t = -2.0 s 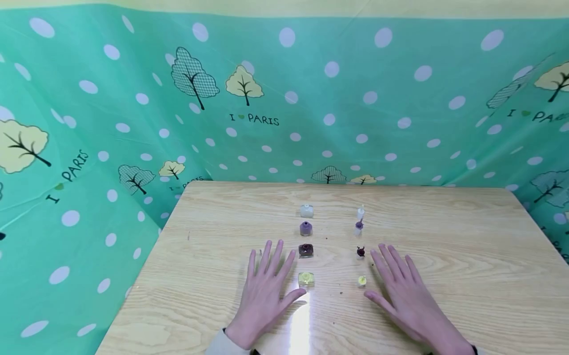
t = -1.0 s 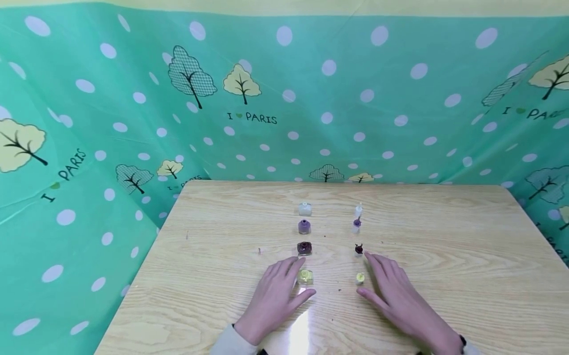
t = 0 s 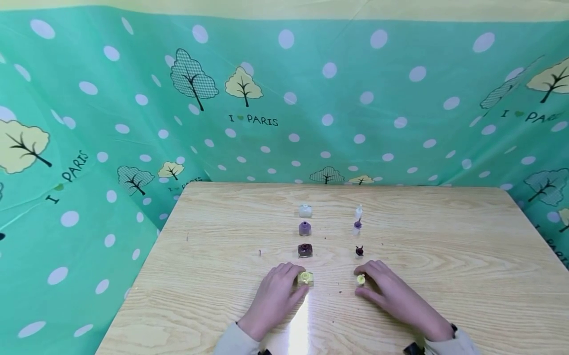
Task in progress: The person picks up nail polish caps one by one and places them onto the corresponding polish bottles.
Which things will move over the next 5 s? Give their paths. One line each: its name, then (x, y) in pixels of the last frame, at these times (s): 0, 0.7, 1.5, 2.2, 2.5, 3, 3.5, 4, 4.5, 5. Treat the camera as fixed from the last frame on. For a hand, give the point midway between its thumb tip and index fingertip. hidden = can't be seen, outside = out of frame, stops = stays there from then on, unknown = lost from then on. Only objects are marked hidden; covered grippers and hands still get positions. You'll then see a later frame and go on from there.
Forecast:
white cap with yellow brush: (360, 280) (359, 280) (358, 278) (352, 276) (347, 271) (335, 271) (335, 266) (336, 266) (335, 266) (330, 270)
right hand: (351, 284) (353, 285) (353, 284) (346, 279) (341, 273) (331, 277) (331, 272) (332, 272) (331, 272) (327, 274)

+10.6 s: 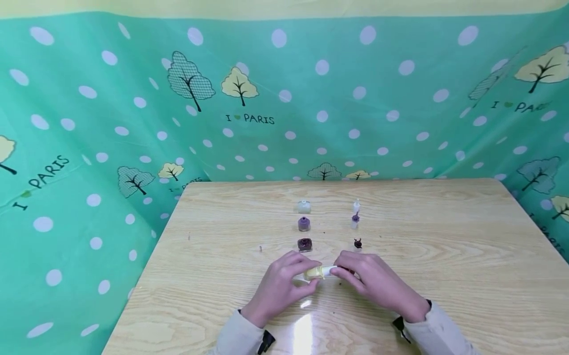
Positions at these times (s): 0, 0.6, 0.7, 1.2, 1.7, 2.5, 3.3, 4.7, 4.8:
white cap with yellow brush: (329, 270) (329, 269) (330, 270) (329, 270) (329, 271) (327, 269) (326, 269) (309, 274) (310, 274)
left hand: (317, 276) (317, 276) (316, 276) (318, 276) (318, 278) (317, 275) (316, 274) (306, 283) (306, 283)

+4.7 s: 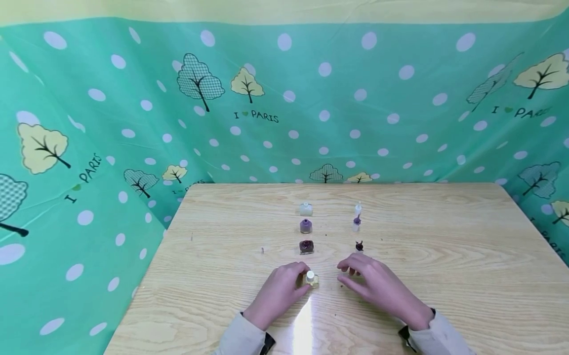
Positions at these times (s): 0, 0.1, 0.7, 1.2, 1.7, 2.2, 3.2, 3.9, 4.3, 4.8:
left hand: (308, 284) (308, 285) (304, 283) (297, 277) (293, 267) (293, 258) (299, 249) stops
right hand: (337, 277) (337, 277) (339, 276) (345, 272) (356, 265) (365, 257) (357, 251) (356, 253) (356, 251) (354, 247)

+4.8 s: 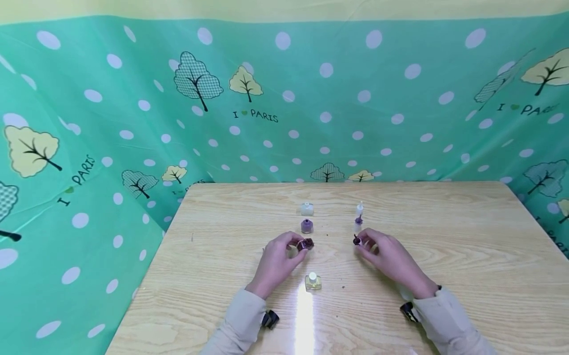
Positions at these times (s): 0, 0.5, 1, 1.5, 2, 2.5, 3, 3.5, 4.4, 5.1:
dark red nail polish bottle: (305, 245) (302, 244) (305, 245) (307, 247) (308, 248) (311, 248) (312, 250) (316, 250) (320, 250) (314, 250)
white cap with dark red brush: (358, 243) (351, 241) (342, 243) (336, 246) (333, 246) (330, 248) stops
left hand: (303, 248) (302, 246) (304, 248) (307, 249) (308, 251) (312, 252) stops
right hand: (355, 248) (347, 244) (337, 248) (332, 250) (330, 251) (326, 252) stops

